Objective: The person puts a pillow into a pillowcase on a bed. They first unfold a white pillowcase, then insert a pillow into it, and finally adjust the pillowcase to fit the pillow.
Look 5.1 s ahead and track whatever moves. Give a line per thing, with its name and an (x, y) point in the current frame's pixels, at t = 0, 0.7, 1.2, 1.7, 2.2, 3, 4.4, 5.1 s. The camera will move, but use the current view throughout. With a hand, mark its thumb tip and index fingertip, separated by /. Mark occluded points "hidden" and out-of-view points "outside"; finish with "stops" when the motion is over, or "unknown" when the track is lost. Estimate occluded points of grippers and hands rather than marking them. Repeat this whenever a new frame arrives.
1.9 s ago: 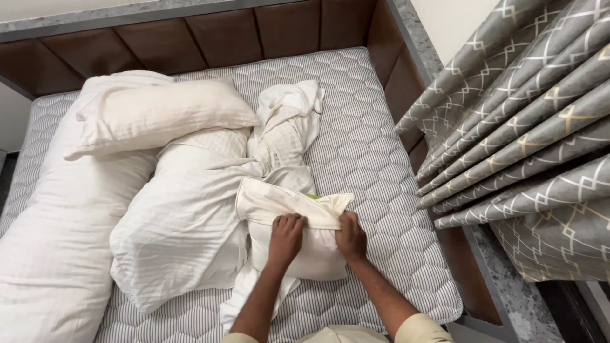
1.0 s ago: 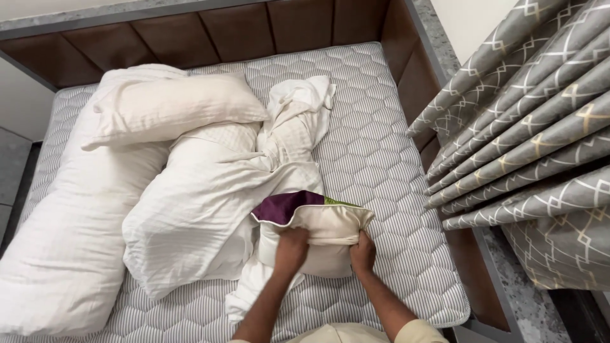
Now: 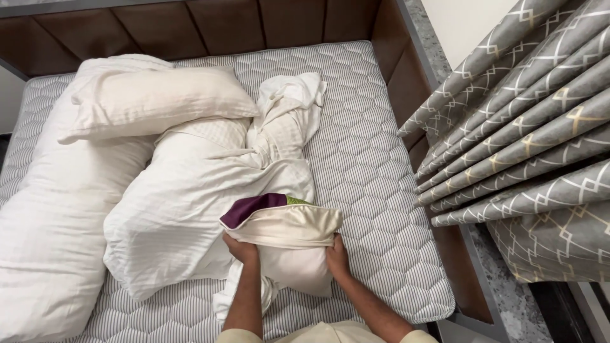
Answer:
purple, green and cream pillowcase: (283, 221) (302, 209) (302, 200) (289, 196) (295, 203) (296, 201) (309, 197) (312, 202)
small white pillow: (294, 267) (302, 243) (299, 238) (278, 233) (279, 237) (279, 236) (286, 230) (283, 232)
left hand: (241, 225)/(233, 227) (256, 228)/(250, 225) (261, 217)/(246, 199) (314, 223)/(317, 215) (318, 237)/(323, 229) (322, 230)/(318, 227) (335, 235)/(339, 226) (323, 239)/(323, 230)
right hand: (330, 243)/(330, 231) (351, 224)/(352, 216) (349, 223)/(354, 217) (340, 225)/(339, 215) (338, 221)/(337, 219) (348, 203)/(348, 198) (355, 221)/(355, 213) (366, 234)/(358, 227)

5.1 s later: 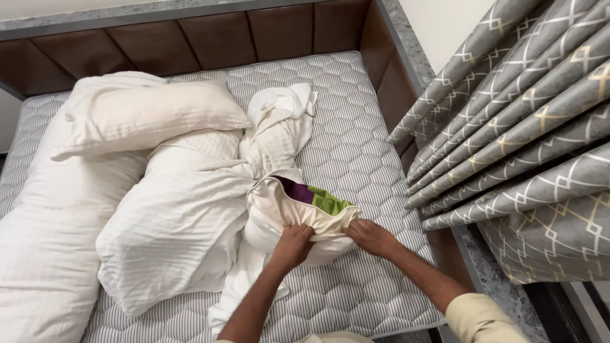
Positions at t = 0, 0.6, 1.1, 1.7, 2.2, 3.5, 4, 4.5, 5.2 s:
purple, green and cream pillowcase: (300, 208) (291, 211) (308, 221) (296, 228) (288, 230) (319, 195) (333, 205) (337, 215) (322, 195)
small white pillow: (272, 238) (266, 240) (271, 234) (292, 261) (288, 261) (286, 235) (289, 223) (290, 222) (292, 240)
left hand: (311, 244)/(311, 235) (305, 247)/(302, 239) (316, 260)/(316, 255) (252, 224)/(247, 215) (245, 234)/(245, 230) (282, 269)/(265, 269) (276, 240)/(273, 238) (265, 218)/(263, 215) (306, 282)/(294, 285)
right hand: (355, 238)/(346, 231) (325, 241)/(329, 238) (335, 255)/(340, 257) (326, 265)/(335, 267) (327, 269)/(329, 268) (335, 223)/(333, 226) (340, 224)/(346, 216) (347, 230)/(348, 229) (335, 235)/(335, 223)

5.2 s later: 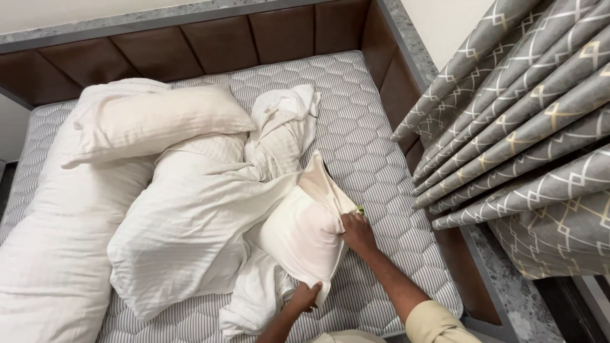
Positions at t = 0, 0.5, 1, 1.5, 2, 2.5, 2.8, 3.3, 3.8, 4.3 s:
purple, green and cream pillowcase: (330, 191) (325, 193) (316, 226) (322, 215) (323, 219) (322, 232) stops
small white pillow: (301, 236) (310, 245) (313, 267) (313, 248) hidden hidden hidden (316, 261) (317, 262) (323, 266)
left hand: (316, 278)/(303, 282) (284, 213)/(291, 222) (262, 209)/(284, 211) (274, 219)/(284, 218) (280, 224)/(273, 216) (277, 234)/(275, 227) (281, 241)/(284, 237) (260, 231)/(271, 231) (265, 234)/(265, 238) (275, 237)/(273, 239)
right hand: (344, 230)/(343, 218) (333, 230)/(335, 232) (342, 275)/(345, 278) (371, 238)/(372, 229) (372, 235)/(376, 226) (369, 240)/(371, 234) (371, 240)/(373, 238) (371, 233)/(365, 228) (366, 236)/(359, 239) (366, 241)/(367, 230)

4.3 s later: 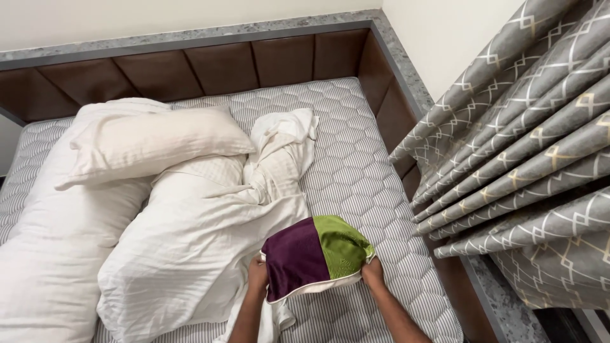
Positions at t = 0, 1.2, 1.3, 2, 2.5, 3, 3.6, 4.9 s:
purple, green and cream pillowcase: (315, 254) (313, 240) (313, 240) (317, 229) (313, 228) (318, 235) (320, 247) (322, 257)
small white pillow: (319, 287) (315, 270) (315, 270) (326, 263) (326, 262) (331, 268) (317, 276) hidden
left hand: (270, 257)/(268, 259) (252, 234)/(244, 228) (258, 229)/(252, 222) (321, 228)/(318, 224) (314, 232)/(310, 227) (328, 243)/(328, 238) (266, 242)/(262, 233) (279, 241)/(281, 240)
right hand: (362, 260)/(362, 249) (356, 252)/(352, 256) (355, 251)/(351, 254) (360, 246)/(349, 248) (361, 244)/(352, 244) (351, 253)/(360, 239) (359, 257)/(358, 253) (368, 254)/(357, 251)

